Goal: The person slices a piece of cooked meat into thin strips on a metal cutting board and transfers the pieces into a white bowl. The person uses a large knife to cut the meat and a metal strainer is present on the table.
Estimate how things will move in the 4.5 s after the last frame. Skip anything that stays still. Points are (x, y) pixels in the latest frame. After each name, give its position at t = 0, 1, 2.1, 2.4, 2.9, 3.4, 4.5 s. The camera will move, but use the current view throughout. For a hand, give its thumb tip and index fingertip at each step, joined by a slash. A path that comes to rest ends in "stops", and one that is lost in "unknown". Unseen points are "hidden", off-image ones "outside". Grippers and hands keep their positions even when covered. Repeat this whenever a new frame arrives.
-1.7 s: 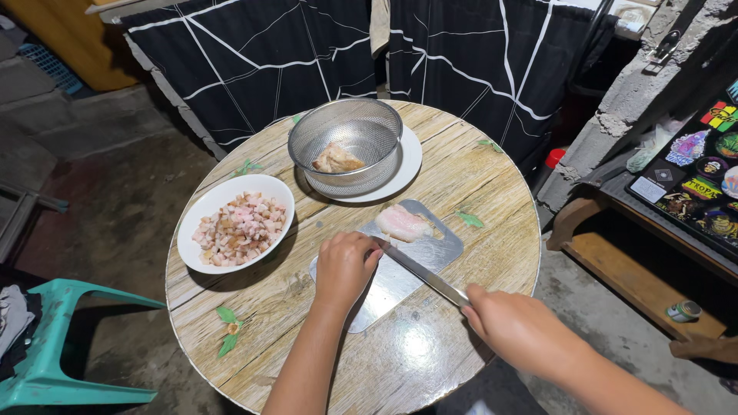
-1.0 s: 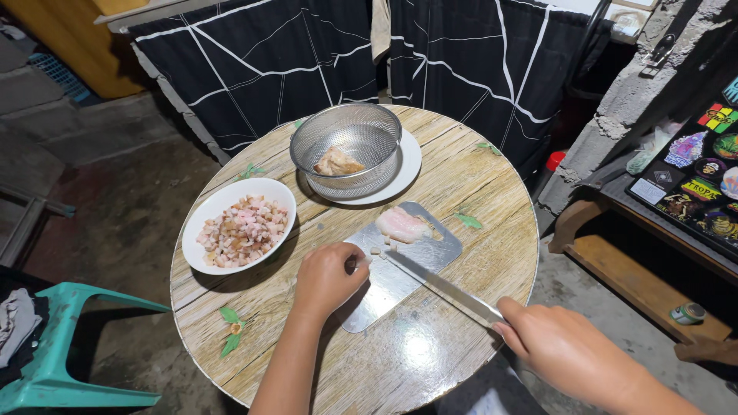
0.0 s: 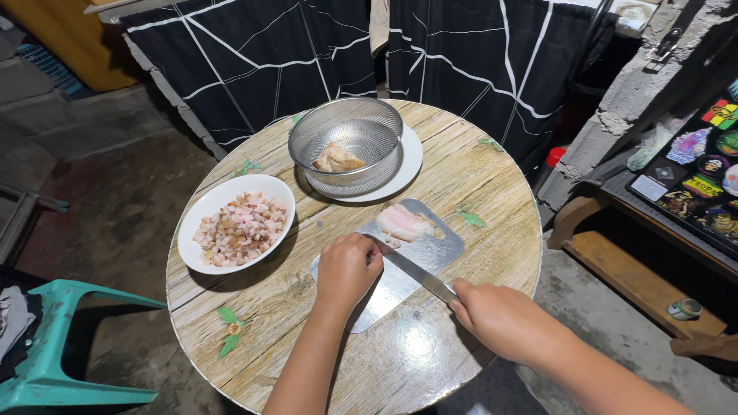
large kitchen knife: (424, 278) (442, 301) (444, 268) (414, 245) (326, 212) (446, 206) (431, 278)
pale pink slab of cooked meat: (406, 224) (406, 224) (406, 224) (406, 224) (406, 224) (406, 224) (396, 273)
small diced meat bits: (378, 246) (369, 263) (391, 247) (356, 228) (229, 202) hidden hidden
left hand: (378, 256)/(373, 257) (348, 274)/(346, 262) (407, 250)/(398, 246) (370, 227)/(364, 225) (242, 195)/(234, 194) (367, 219)/(369, 214) (396, 274)/(385, 259)
right hand: (453, 308)/(464, 304) (492, 332)/(508, 329) (473, 292)/(485, 278) (444, 267)/(452, 251) (369, 233)/(386, 221) (470, 254)/(475, 255) (466, 308)/(482, 302)

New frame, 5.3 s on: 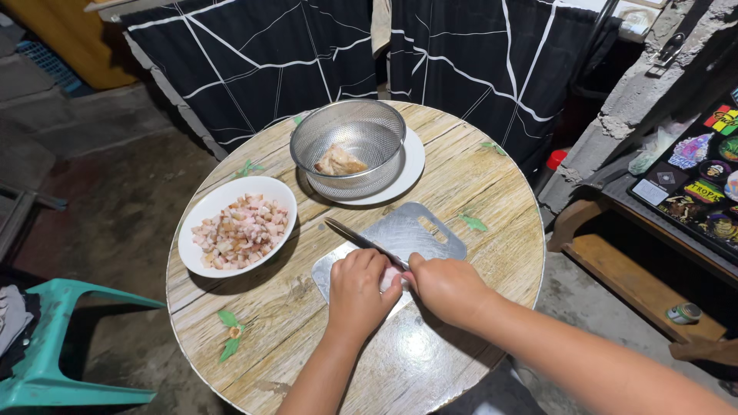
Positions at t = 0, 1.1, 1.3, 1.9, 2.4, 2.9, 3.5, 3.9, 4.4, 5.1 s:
large kitchen knife: (371, 246) (413, 281) (382, 260) (402, 276) (420, 287) (420, 292) (365, 264) (351, 253) (427, 281) (392, 284)
pale pink slab of cooked meat: (391, 279) (389, 281) (387, 281) (385, 283) (391, 284) (381, 284) (365, 280) (369, 283) (372, 282) (361, 285)
left hand: (398, 278)/(386, 266) (388, 282)/(376, 265) (388, 281)/(375, 264) (386, 283)/(376, 268) (386, 282)/(378, 268) (382, 283)/(370, 270) (371, 278)/(360, 271) (370, 280)/(361, 273) (375, 283)/(363, 270) (366, 284)/(363, 274)
right hand: (405, 278)/(421, 274) (449, 314)/(461, 304) (417, 292)/(433, 290) (437, 309)/(451, 303) (457, 321)/(472, 313) (459, 330)/(472, 319) (404, 299)/(418, 291) (381, 285)/(397, 281) (459, 314)/(474, 311) (427, 317)/(443, 310)

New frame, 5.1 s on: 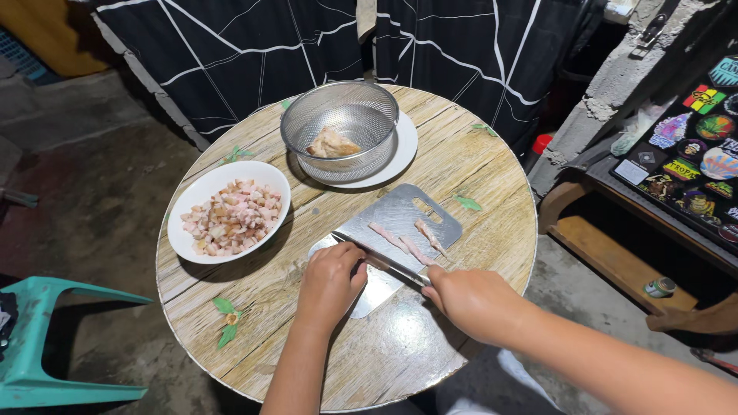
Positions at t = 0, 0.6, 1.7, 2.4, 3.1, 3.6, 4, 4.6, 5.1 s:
large kitchen knife: (390, 264) (386, 262) (409, 275) (402, 273) (402, 278) (365, 260) (393, 280) (378, 273) (371, 271)
left hand: (364, 265)/(361, 256) (362, 262)/(358, 256) (360, 259)/(353, 254) (358, 255)/(350, 258) (354, 259)/(350, 258) (352, 259)/(349, 258) (348, 257)/(344, 259) (341, 258)/(340, 255) (341, 259)/(338, 257)
right hand: (426, 295)/(441, 287) (424, 294)/(438, 286) (471, 330)/(430, 274) (462, 319)/(420, 270) (458, 326)/(422, 278) (408, 299)/(379, 260) (439, 319)/(404, 274) (417, 312)/(390, 273) (411, 307)/(384, 269)

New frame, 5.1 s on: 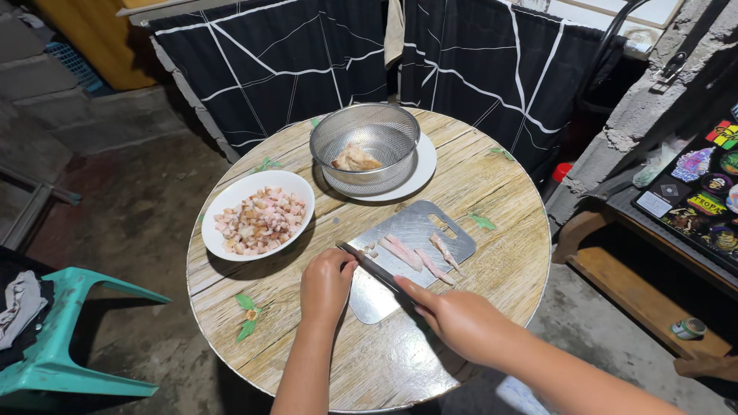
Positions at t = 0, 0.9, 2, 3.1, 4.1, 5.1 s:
large kitchen knife: (383, 276) (387, 281) (404, 294) (343, 221) (428, 287) (428, 291)
left hand: (354, 263)/(352, 262) (351, 264)/(349, 260) (364, 241)/(364, 236) (285, 199)/(280, 197) (343, 246)/(344, 240) (366, 244)/(372, 237)
right hand: (419, 313)/(395, 274) (421, 319)/(395, 278) (455, 334)/(428, 301) (395, 254)/(368, 222) (479, 329)/(459, 300) (483, 335)/(454, 298)

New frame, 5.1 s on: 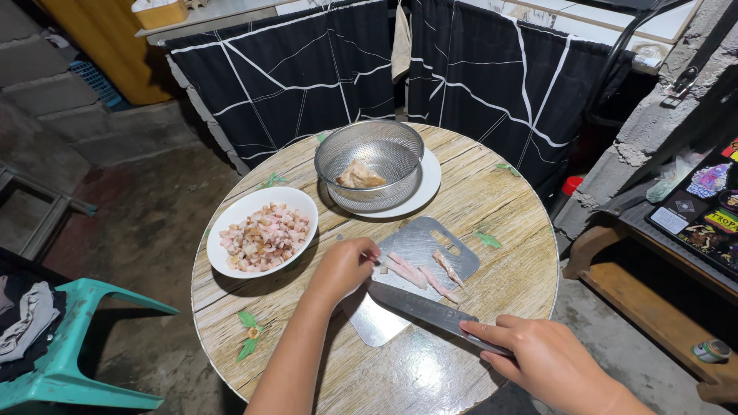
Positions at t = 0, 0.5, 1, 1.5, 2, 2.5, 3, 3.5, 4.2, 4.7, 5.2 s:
large kitchen knife: (432, 312) (433, 307) (439, 305) (407, 274) (415, 241) (451, 266) (422, 281) (429, 298) (435, 304) (388, 279) (428, 308)
thin pink meat strip: (401, 271) (401, 271) (401, 271) (401, 271) (401, 271) (402, 276) (388, 281) (382, 276) (377, 275) stops
left hand: (370, 261)/(376, 254) (356, 260)/(359, 258) (390, 272)/(384, 268) (349, 241)/(347, 239) (272, 219)/(265, 209) (391, 282)/(388, 276) (392, 285)/(382, 277) (386, 273)/(380, 270) (380, 279)/(371, 272) (377, 279)/(373, 278) (374, 285)/(368, 282)
right hand: (490, 360)/(460, 320) (486, 354)/(460, 318) (484, 348)/(459, 314) (466, 314)/(431, 274) (454, 281)/(439, 233) (482, 312)/(490, 296) (474, 332)/(438, 277) (503, 356)/(450, 297) (509, 370)/(458, 305) (441, 331)/(407, 281) (515, 389)/(452, 311)

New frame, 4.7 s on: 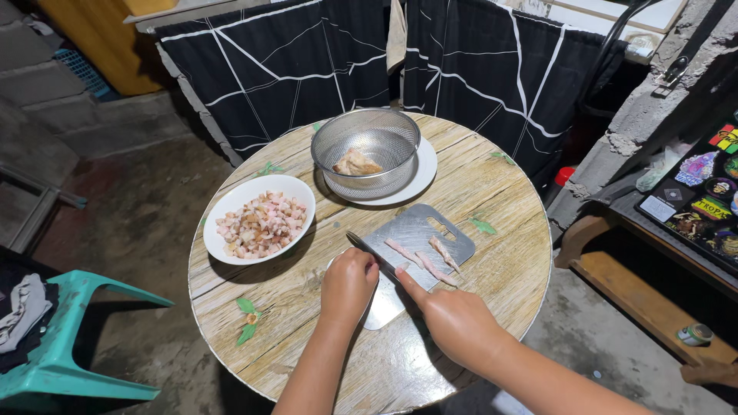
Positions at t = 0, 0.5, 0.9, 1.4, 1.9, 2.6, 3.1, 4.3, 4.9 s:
large kitchen knife: (386, 265) (426, 292) (380, 271) (425, 298) (376, 276) (421, 302) (391, 283) (417, 294) (438, 303)
thin pink meat strip: (374, 263) (373, 265) (371, 267) (370, 270) (369, 274) (369, 280) hidden (357, 279) hidden
left hand: (375, 266)/(371, 265) (372, 271)/(366, 268) (370, 272)/(366, 272) (367, 274)/(362, 272) (362, 273)/(358, 273) (374, 276)/(369, 273) (372, 277)/(367, 275) (365, 279)/(362, 274) (392, 244)/(388, 243)
right hand: (438, 314)/(405, 266) (510, 368)/(449, 295) (436, 322)/(401, 273) (505, 366)/(449, 301) (428, 328)/(393, 278) (493, 361)/(439, 297) (451, 341)/(410, 286) (465, 342)/(432, 292) (485, 345)/(464, 312)

